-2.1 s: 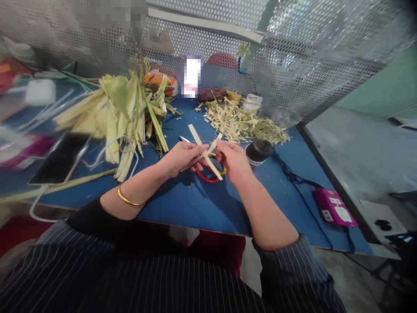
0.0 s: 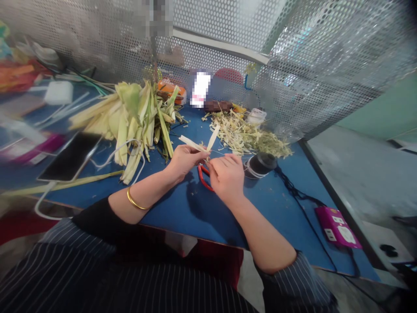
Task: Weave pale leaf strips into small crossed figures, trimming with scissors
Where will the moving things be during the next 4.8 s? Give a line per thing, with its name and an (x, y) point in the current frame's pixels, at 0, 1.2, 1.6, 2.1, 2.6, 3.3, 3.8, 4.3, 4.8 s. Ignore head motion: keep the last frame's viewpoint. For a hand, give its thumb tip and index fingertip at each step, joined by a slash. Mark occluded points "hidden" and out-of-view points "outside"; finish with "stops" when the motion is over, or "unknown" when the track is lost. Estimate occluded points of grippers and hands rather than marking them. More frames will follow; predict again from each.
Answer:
left hand: (211, 152)/(210, 153) (211, 164)/(208, 173) (209, 158)/(212, 159) (209, 153)/(211, 154) (214, 161)/(216, 162) (205, 153)/(204, 151) (214, 166)/(213, 170) (214, 161)/(215, 160) (209, 155)/(209, 156)
right hand: (210, 164)/(208, 169) (221, 157)/(218, 158) (214, 162)/(212, 160) (210, 165)/(204, 159) (216, 158)/(216, 162) (214, 162)/(209, 155) (219, 157)/(215, 159) (221, 153)/(219, 153) (218, 160)/(212, 161)

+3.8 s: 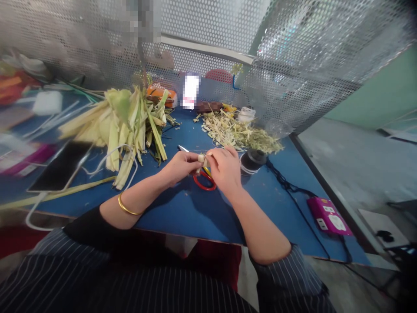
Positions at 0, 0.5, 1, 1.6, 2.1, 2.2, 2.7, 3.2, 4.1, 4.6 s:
pale woven leaf strip figure: (203, 159) (202, 157) (197, 152) (199, 153) (201, 157) (200, 156) (201, 159) (202, 165) (207, 175) (202, 164)
left hand: (205, 165)/(204, 170) (205, 160)/(206, 160) (200, 155)/(200, 156) (199, 153)/(199, 151) (202, 160)/(197, 156) (201, 159)/(197, 156) (203, 160)/(198, 158) (202, 170)/(204, 160) (212, 182)/(207, 187) (208, 166)/(205, 171)
right hand: (209, 156)/(206, 159) (211, 153)/(210, 152) (209, 160)/(203, 161) (211, 153)/(210, 150) (209, 154)/(207, 157) (207, 156)/(206, 158) (205, 161)/(205, 164) (204, 159)/(204, 162) (206, 157)/(206, 162) (207, 155)/(209, 161)

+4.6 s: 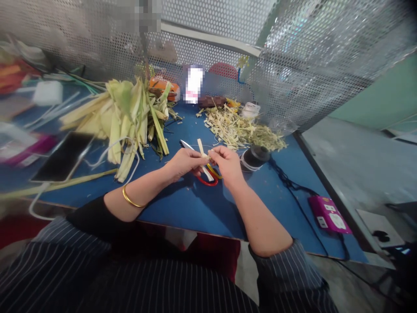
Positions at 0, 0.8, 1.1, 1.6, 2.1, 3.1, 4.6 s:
pale woven leaf strip figure: (205, 159) (207, 160) (200, 143) (200, 144) (201, 147) (199, 149) (206, 160)
left hand: (210, 160)/(207, 166) (212, 161)/(208, 167) (207, 151)/(206, 150) (206, 152)/(206, 150) (207, 152)/(204, 148) (203, 149)/(202, 152) (211, 157)/(207, 164)
right hand: (210, 150)/(211, 156) (220, 146)/(219, 151) (207, 153)/(206, 159) (201, 162)/(203, 169) (197, 161)/(200, 172) (203, 160)/(204, 169) (209, 150)/(211, 156)

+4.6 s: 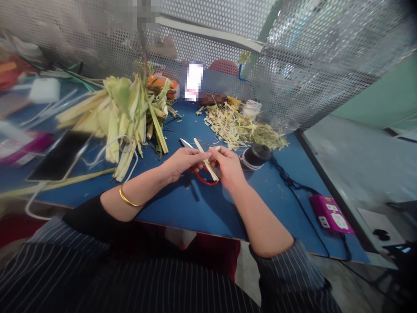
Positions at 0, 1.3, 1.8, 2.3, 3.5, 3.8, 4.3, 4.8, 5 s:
pale woven leaf strip figure: (205, 159) (208, 162) (205, 158) (205, 151) (201, 146) (199, 143) (200, 150) (207, 166) (208, 165)
left hand: (211, 155)/(207, 163) (213, 163)/(206, 171) (210, 152)/(206, 163) (207, 149)/(208, 153) (205, 148)/(205, 146) (202, 142)/(203, 144) (203, 151)/(204, 149) (212, 169)/(207, 176) (212, 168)/(209, 175)
right hand: (209, 149)/(210, 155) (208, 152)/(209, 156) (212, 146)/(213, 155) (216, 145)/(214, 149) (197, 157)/(200, 167) (211, 146)/(211, 150) (201, 159)/(202, 166) (205, 152)/(209, 160) (211, 149)/(215, 158)

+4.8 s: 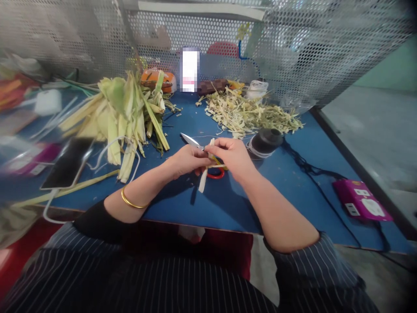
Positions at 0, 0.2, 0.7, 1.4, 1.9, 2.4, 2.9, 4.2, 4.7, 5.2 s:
pale woven leaf strip figure: (209, 159) (211, 158) (206, 145) (201, 143) (205, 140) (207, 146) (208, 156) (202, 141) (201, 138) (206, 142)
left hand: (216, 162)/(210, 170) (216, 161)/(213, 169) (209, 141)/(210, 148) (203, 143)/(203, 145) (201, 137)/(209, 141) (206, 137)/(212, 147) (215, 154)/(213, 162) (203, 143)/(210, 142) (207, 141)/(210, 139) (211, 146)/(213, 140)
right hand: (206, 144)/(211, 153) (212, 140)/(218, 149) (225, 127)/(212, 136) (207, 150)/(209, 158) (208, 148)/(209, 154) (214, 137)/(208, 143) (212, 141)/(211, 143) (212, 149)/(205, 150) (201, 156)/(195, 158) (210, 144)/(213, 148)

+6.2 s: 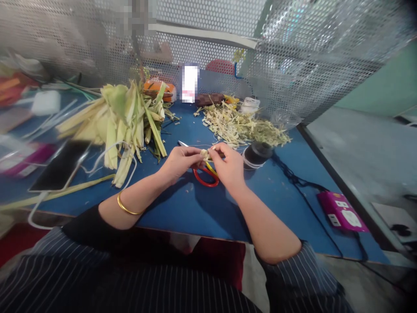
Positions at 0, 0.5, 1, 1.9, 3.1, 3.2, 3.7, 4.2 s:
pale woven leaf strip figure: (205, 155) (200, 146) (200, 149) (201, 151) (202, 156) (202, 155) (202, 156) (204, 165)
left hand: (208, 158)/(209, 156) (203, 149)/(202, 149) (203, 151)/(202, 147) (205, 152)/(200, 150) (206, 158)/(204, 151) (206, 158)/(204, 151) (208, 160)/(204, 156) (207, 167)/(209, 164)
right hand: (211, 150)/(210, 155) (213, 149)/(216, 139) (201, 159)/(201, 162) (205, 151)/(203, 153) (205, 152)/(208, 155) (205, 153)/(209, 152) (205, 157)/(212, 150) (202, 155)/(205, 156)

